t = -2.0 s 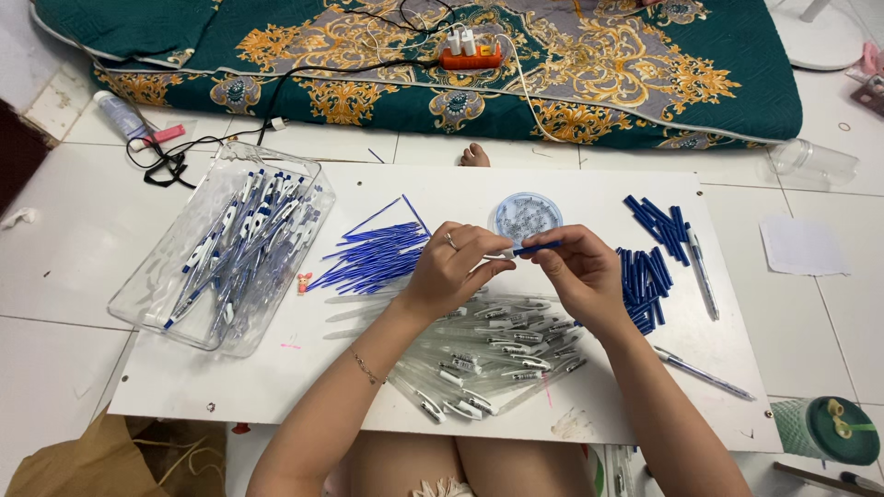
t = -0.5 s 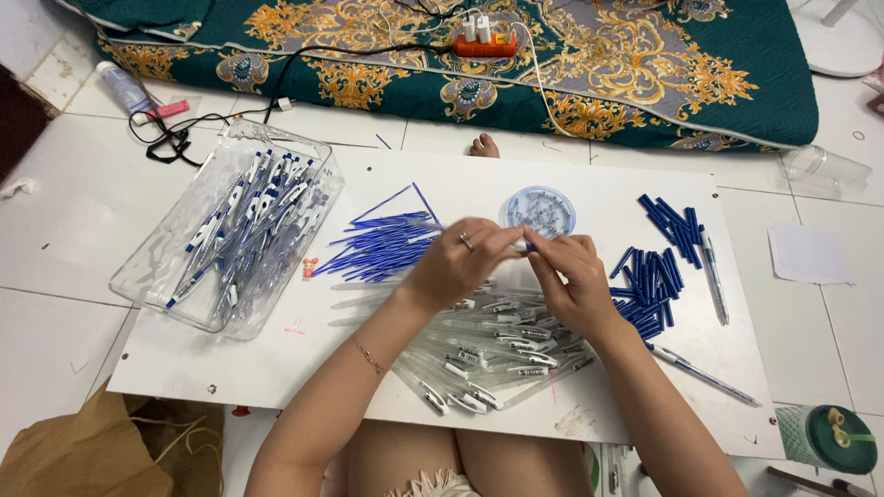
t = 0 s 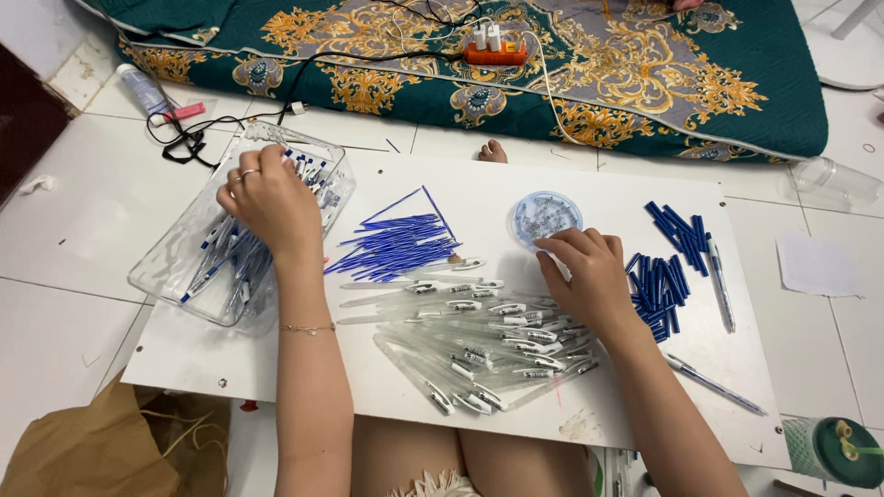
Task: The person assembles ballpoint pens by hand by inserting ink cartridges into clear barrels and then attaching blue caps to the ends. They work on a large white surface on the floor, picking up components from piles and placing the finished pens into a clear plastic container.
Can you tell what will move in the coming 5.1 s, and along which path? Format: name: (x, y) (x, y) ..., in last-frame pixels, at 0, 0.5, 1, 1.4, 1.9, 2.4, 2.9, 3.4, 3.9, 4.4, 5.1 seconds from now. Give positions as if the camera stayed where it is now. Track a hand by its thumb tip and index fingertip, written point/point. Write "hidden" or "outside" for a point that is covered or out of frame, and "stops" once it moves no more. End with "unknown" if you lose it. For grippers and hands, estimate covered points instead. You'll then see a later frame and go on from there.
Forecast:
thin blue ink cartridge: hidden hidden hidden (455, 230) (469, 225) (473, 229) (481, 229) (493, 231) (507, 230) (510, 236) (508, 229)
left hand: (286, 166)/(282, 153) (442, 218)/(448, 220) (447, 220)/(447, 224) (447, 221)/(446, 224) (462, 220)/(463, 223) (465, 226)/(463, 226) (466, 233)/(473, 227) (468, 231)/(483, 229) (494, 230)/(503, 231) (535, 255)/(532, 240) (531, 243)/(531, 237)
right hand: (542, 254)/(536, 245) (542, 259)/(536, 250) (642, 237)/(646, 225) (565, 247)/(557, 238) (569, 241)/(566, 237) (577, 235)/(581, 233) (571, 227)/(567, 217) (578, 220)/(579, 219) (545, 239)/(560, 227) (533, 249)/(550, 239) (534, 250)/(546, 237)

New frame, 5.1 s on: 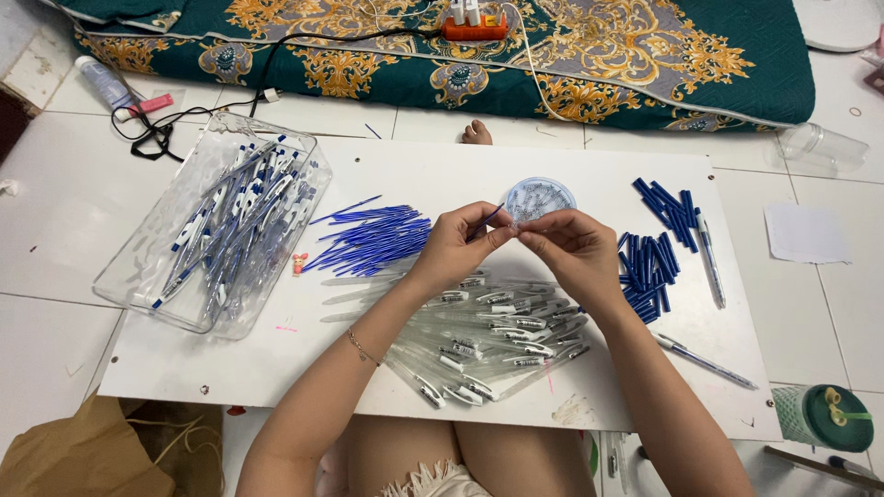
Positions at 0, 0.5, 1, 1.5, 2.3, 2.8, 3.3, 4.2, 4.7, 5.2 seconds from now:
thin blue ink cartridge: (489, 215) (497, 229) (504, 242) (507, 241) (482, 218) (460, 211) (479, 223) (494, 226) hidden hidden
clear pen barrel with white clip: hidden hidden hidden hidden hidden hidden (499, 277) (554, 225) (503, 237) (539, 249)
left hand: (513, 229)/(513, 223) (511, 236)/(508, 231) (503, 244)/(506, 243) (504, 240)/(511, 242) (461, 228)/(476, 232) (447, 227)/(453, 226) (467, 236)/(470, 233) (481, 233)/(483, 241) (486, 245)/(504, 225) (533, 272)/(535, 247)
right hand: (516, 236)/(528, 223) (527, 247)/(532, 232) (540, 239)/(536, 229) (531, 244)/(527, 235) (495, 280)/(488, 277) (493, 279)/(494, 279) (494, 284)/(498, 276) (544, 224)/(538, 211) (520, 241)/(507, 242) (535, 252)/(548, 244)

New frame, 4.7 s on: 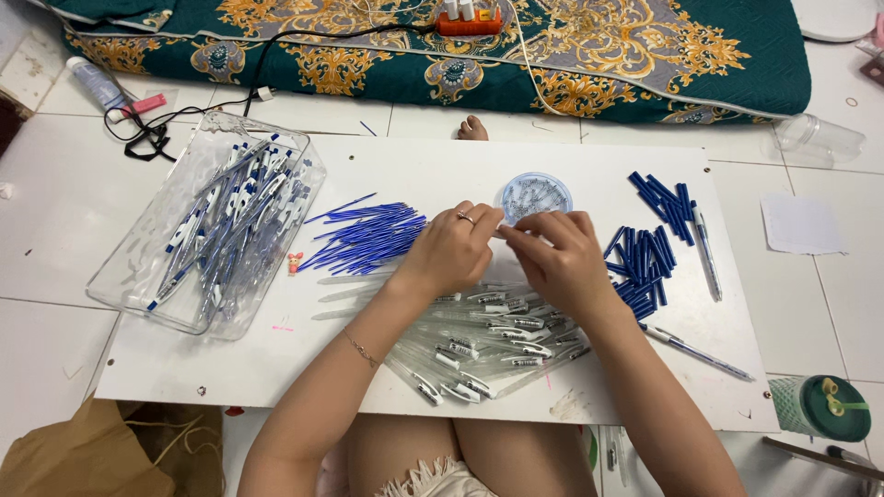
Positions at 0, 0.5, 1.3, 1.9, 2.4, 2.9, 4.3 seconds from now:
clear pen barrel with white clip: (497, 232) (533, 243) (511, 221) (511, 224) (507, 218) (506, 216) (508, 228)
dark blue pen cap: hidden hidden hidden hidden (562, 212) (552, 209) (529, 229)
left hand: (481, 240)/(498, 219) (528, 267)/(529, 241) (502, 235)/(504, 224) (505, 230)/(512, 219) (497, 221)/(503, 209) (497, 219)/(503, 206) (495, 220)/(502, 214)
right hand: (515, 235)/(501, 237) (529, 246)/(542, 238) (620, 233)/(640, 223) (624, 231)/(630, 234) (583, 201)/(581, 190) (572, 203)/(573, 198) (531, 232)/(531, 219)

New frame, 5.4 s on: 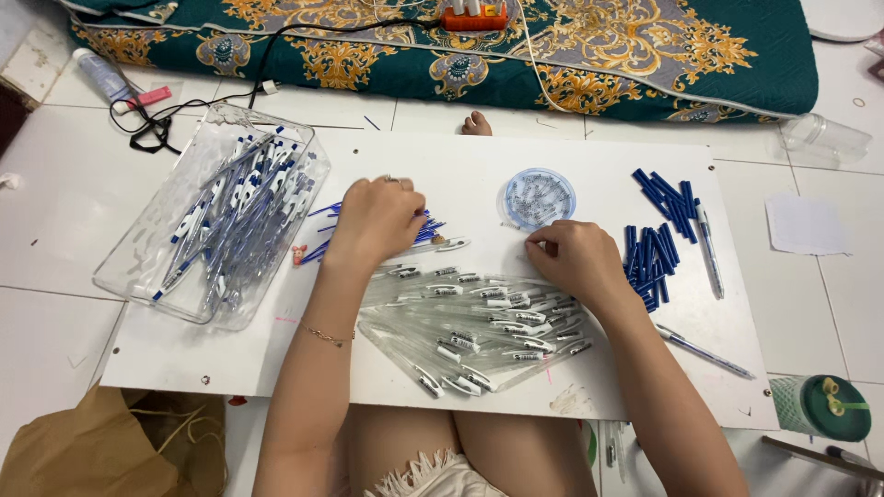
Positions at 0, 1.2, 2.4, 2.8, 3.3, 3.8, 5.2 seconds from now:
clear pen barrel with white clip: hidden hidden hidden (571, 223) (547, 214) (558, 210) (476, 209)
left hand: (419, 217)/(417, 217) (493, 240)/(486, 237) (484, 223)/(479, 223) (486, 227)/(481, 228) (489, 236)/(491, 236) (494, 236)/(492, 235) (487, 215)/(504, 189)
right hand: (534, 250)/(531, 245) (515, 232)/(511, 233) (536, 264)/(543, 257) (632, 197)/(636, 191) (604, 201)/(604, 195) (622, 201)/(623, 194) (601, 258)/(603, 243)

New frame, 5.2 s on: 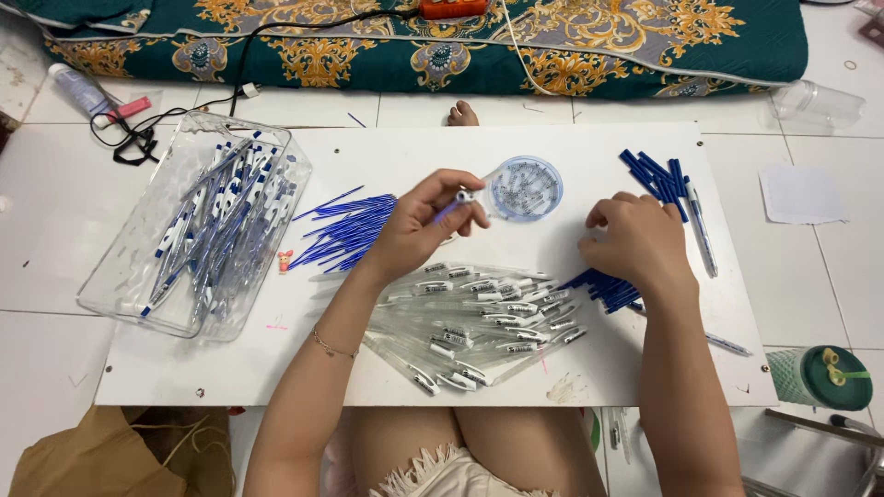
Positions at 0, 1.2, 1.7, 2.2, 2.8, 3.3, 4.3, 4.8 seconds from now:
clear pen barrel with white clip: (456, 203) (486, 214) (488, 229) (488, 218) (491, 212) hidden hidden hidden
dark blue pen cap: hidden (546, 208) (529, 223) (526, 214) (512, 212) hidden hidden hidden
left hand: (467, 209)/(484, 181) (482, 216)/(500, 202) (494, 237)/(500, 225) (487, 226)/(495, 214) (481, 212)/(484, 206) (236, 189)/(212, 190) (408, 210)/(405, 219) (463, 230)/(463, 227)
right hand: (591, 244)/(592, 229) (541, 209)/(539, 187) (521, 222)/(520, 210) (542, 204)/(539, 208) (519, 209)/(517, 209) (503, 232)/(494, 222) (524, 244)/(525, 236) (507, 229)/(503, 228)

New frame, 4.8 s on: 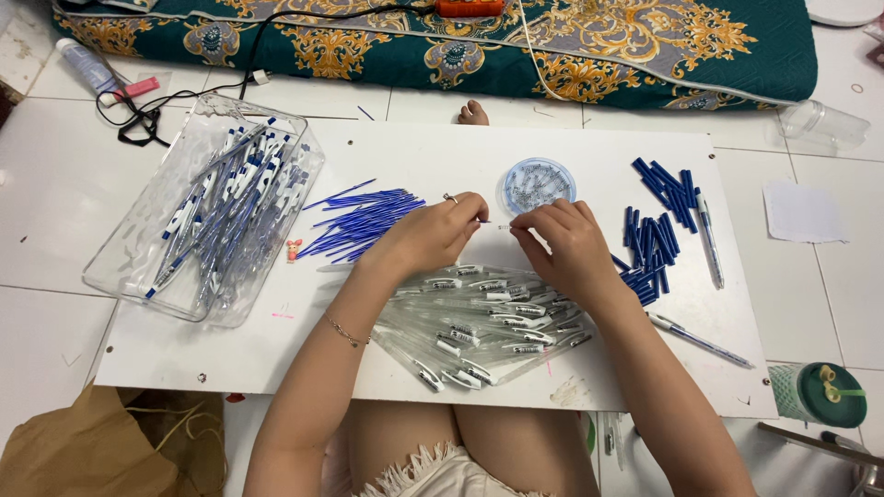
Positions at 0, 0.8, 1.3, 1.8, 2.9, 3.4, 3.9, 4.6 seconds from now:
thin blue ink cartridge: (481, 221) (479, 211) (454, 194) (456, 196) hidden hidden hidden hidden
clear pen barrel with white clip: hidden hidden (465, 250) (522, 244) (496, 227) (536, 223) (509, 200) (512, 209)
left hand: (477, 227)/(476, 224) (474, 219)/(474, 213) (450, 199)/(448, 200) (451, 197)/(449, 202) (475, 230)/(485, 222) (519, 248)/(513, 211) (497, 210)/(499, 196) (496, 209)/(504, 207)
right hand: (519, 229)/(515, 227) (517, 227)/(509, 216) (472, 260)/(478, 260) (504, 252)/(499, 245) (507, 229)/(498, 221) (534, 221)/(525, 212) (615, 271)/(604, 256) (603, 272)/(594, 268)

